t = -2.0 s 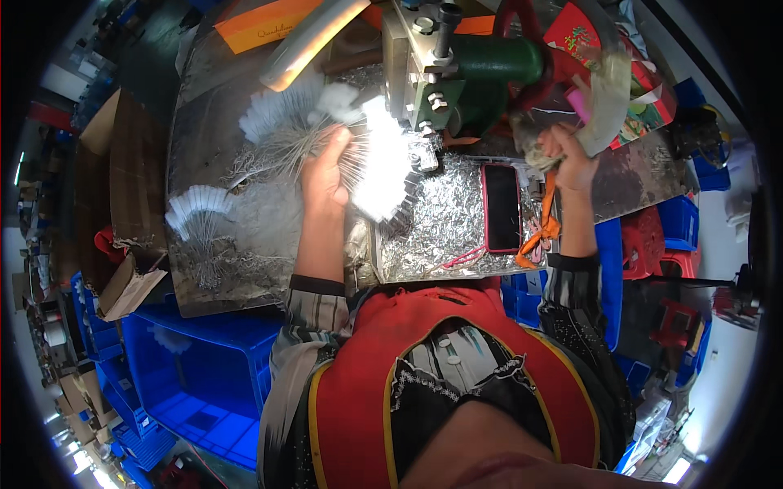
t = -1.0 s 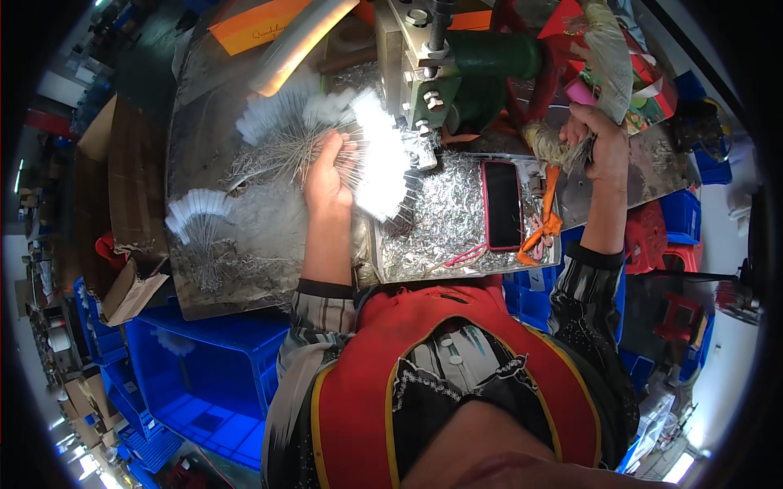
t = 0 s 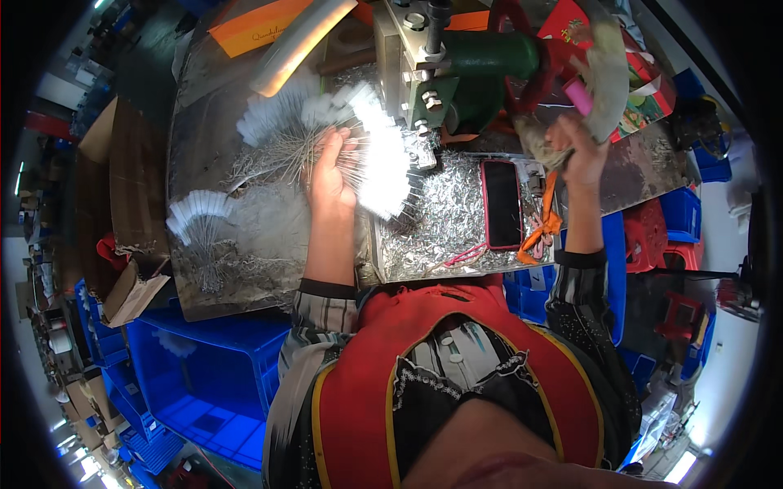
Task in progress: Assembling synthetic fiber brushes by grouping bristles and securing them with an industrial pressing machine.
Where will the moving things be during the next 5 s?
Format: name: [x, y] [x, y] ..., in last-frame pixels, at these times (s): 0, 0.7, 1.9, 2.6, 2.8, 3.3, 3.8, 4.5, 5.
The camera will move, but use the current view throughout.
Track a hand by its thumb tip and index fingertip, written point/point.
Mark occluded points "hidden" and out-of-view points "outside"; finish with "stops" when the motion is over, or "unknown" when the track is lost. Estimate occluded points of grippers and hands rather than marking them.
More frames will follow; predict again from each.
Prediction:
bunch of white wire-stem brushes: [369, 154] [370, 151] [368, 148] [367, 145] [367, 145] [379, 173] [370, 159] stops
red press wheel with cloth-wrapped handle: [606, 83] [606, 81] [608, 76] [606, 67] [606, 90] [603, 98] [605, 68] [606, 95] [608, 74]
left hand: [336, 135]/[334, 129] [329, 139]/[329, 130] [328, 135]/[323, 129] [325, 131]/[320, 124] [324, 130]/[319, 124] [357, 153]/[357, 142] [342, 142]/[337, 133] [345, 139]/[338, 129] [340, 141]/[331, 129]
right hand: [562, 115]/[566, 134] [566, 115]/[570, 136] [566, 114]/[569, 133] [575, 108]/[575, 123] [555, 121]/[552, 128] [548, 124]/[546, 135] [572, 108]/[578, 130] [557, 120]/[558, 137] [570, 112]/[575, 135]

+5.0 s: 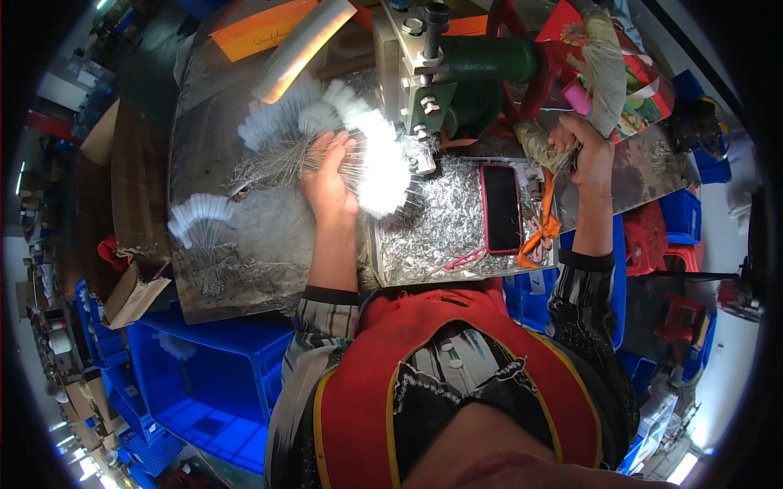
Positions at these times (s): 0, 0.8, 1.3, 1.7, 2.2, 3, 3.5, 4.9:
red press wheel with cloth-wrapped handle: [606, 76] [602, 74] [603, 97] [603, 70] [603, 67] [603, 67] [601, 71] [605, 88]
left hand: [340, 146]/[331, 134] [335, 142]/[326, 133] [338, 140]/[329, 130] [337, 146]/[330, 134] [338, 140]/[328, 132] [331, 136]/[320, 130] stops
right hand: [568, 115]/[573, 138] [567, 113]/[573, 136] [553, 128]/[550, 135] [570, 112]/[574, 135] [568, 116]/[566, 121] [569, 113]/[567, 123] [566, 113]/[572, 135] [560, 123]/[557, 130]

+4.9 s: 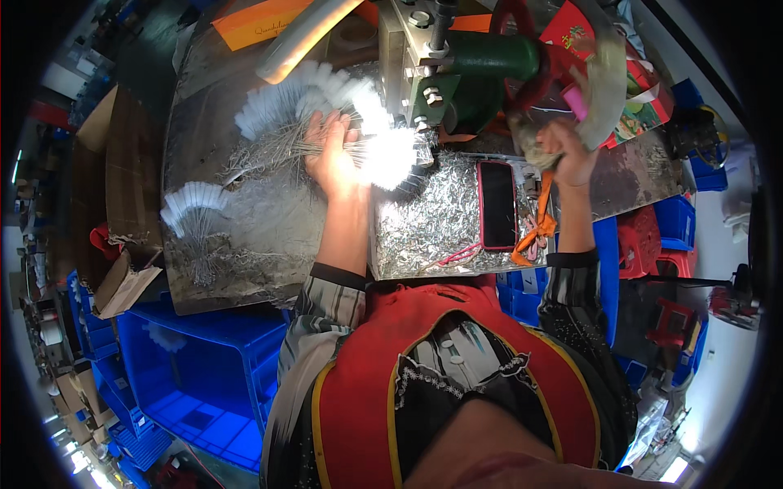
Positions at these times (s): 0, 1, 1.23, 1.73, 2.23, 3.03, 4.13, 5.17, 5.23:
red press wheel with cloth-wrapped handle: [606, 89] [601, 98] [604, 78] [605, 79] [605, 79] [605, 69] [606, 75] [606, 86] [605, 97]
left hand: [337, 123]/[318, 114] [341, 119]/[328, 111] [356, 141]/[354, 130] [341, 136]/[336, 131] [346, 137]/[341, 130] [345, 133]/[340, 127] [347, 130]/[342, 124] [342, 122]/[337, 120] [344, 123]/[339, 119]

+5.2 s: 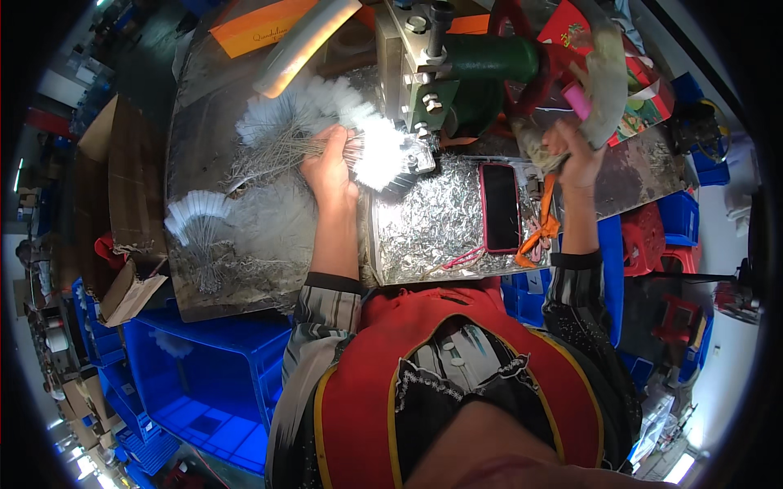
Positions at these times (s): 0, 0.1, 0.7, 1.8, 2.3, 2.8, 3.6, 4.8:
left hand: [342, 128]/[338, 126] [344, 129]/[340, 126] [344, 143]/[336, 133] [341, 143]/[334, 130] [346, 137]/[336, 128] [345, 139]/[336, 129] [358, 137]/[345, 126] [345, 133]/[336, 127]

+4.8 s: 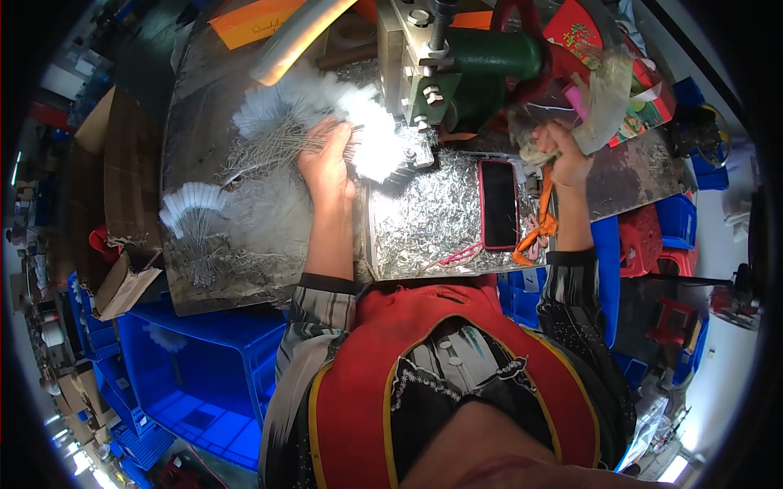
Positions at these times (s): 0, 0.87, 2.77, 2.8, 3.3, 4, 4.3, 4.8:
red press wheel with cloth-wrapped handle: [607, 97] [611, 78] [612, 80] [612, 75] [606, 100] [606, 100] [605, 79] [610, 81]
left hand: [342, 126]/[334, 120] [351, 125]/[341, 118] [342, 121]/[329, 115] [341, 122]/[328, 115] [346, 117]/[333, 110] [351, 120]/[336, 111] [362, 130]/[351, 117] [348, 126]/[342, 118]
right hand: [557, 123]/[559, 142] [570, 113]/[573, 136] [567, 118]/[564, 130] [568, 116]/[566, 128] [552, 123]/[550, 130] [552, 125]/[553, 121] [566, 114]/[568, 132] [566, 115]/[570, 138]

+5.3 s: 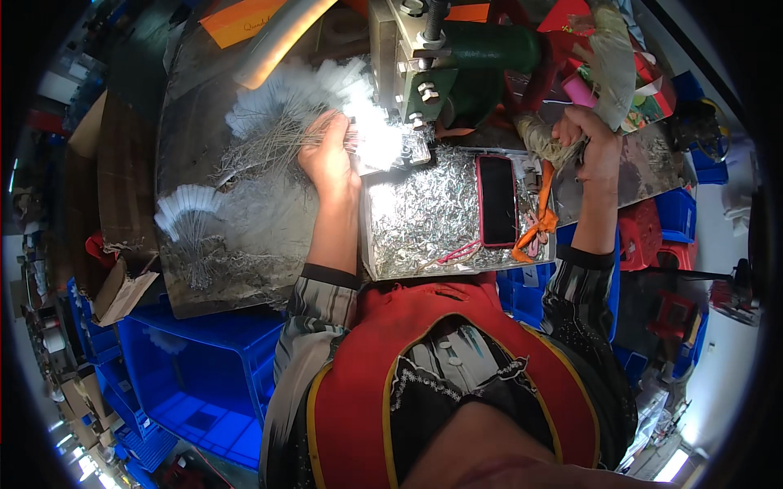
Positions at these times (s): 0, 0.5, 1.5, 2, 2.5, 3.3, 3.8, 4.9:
red press wheel with cloth-wrapped handle: [614, 71] [610, 80] [612, 79] [614, 71] [611, 93] [614, 71] [612, 92] [612, 72]
right hand: [573, 110]/[571, 120] [565, 113]/[565, 124] [566, 114]/[571, 138] [574, 109]/[579, 133] [556, 119]/[557, 140] [573, 108]/[579, 132] [555, 121]/[553, 127] [570, 112]/[568, 125]

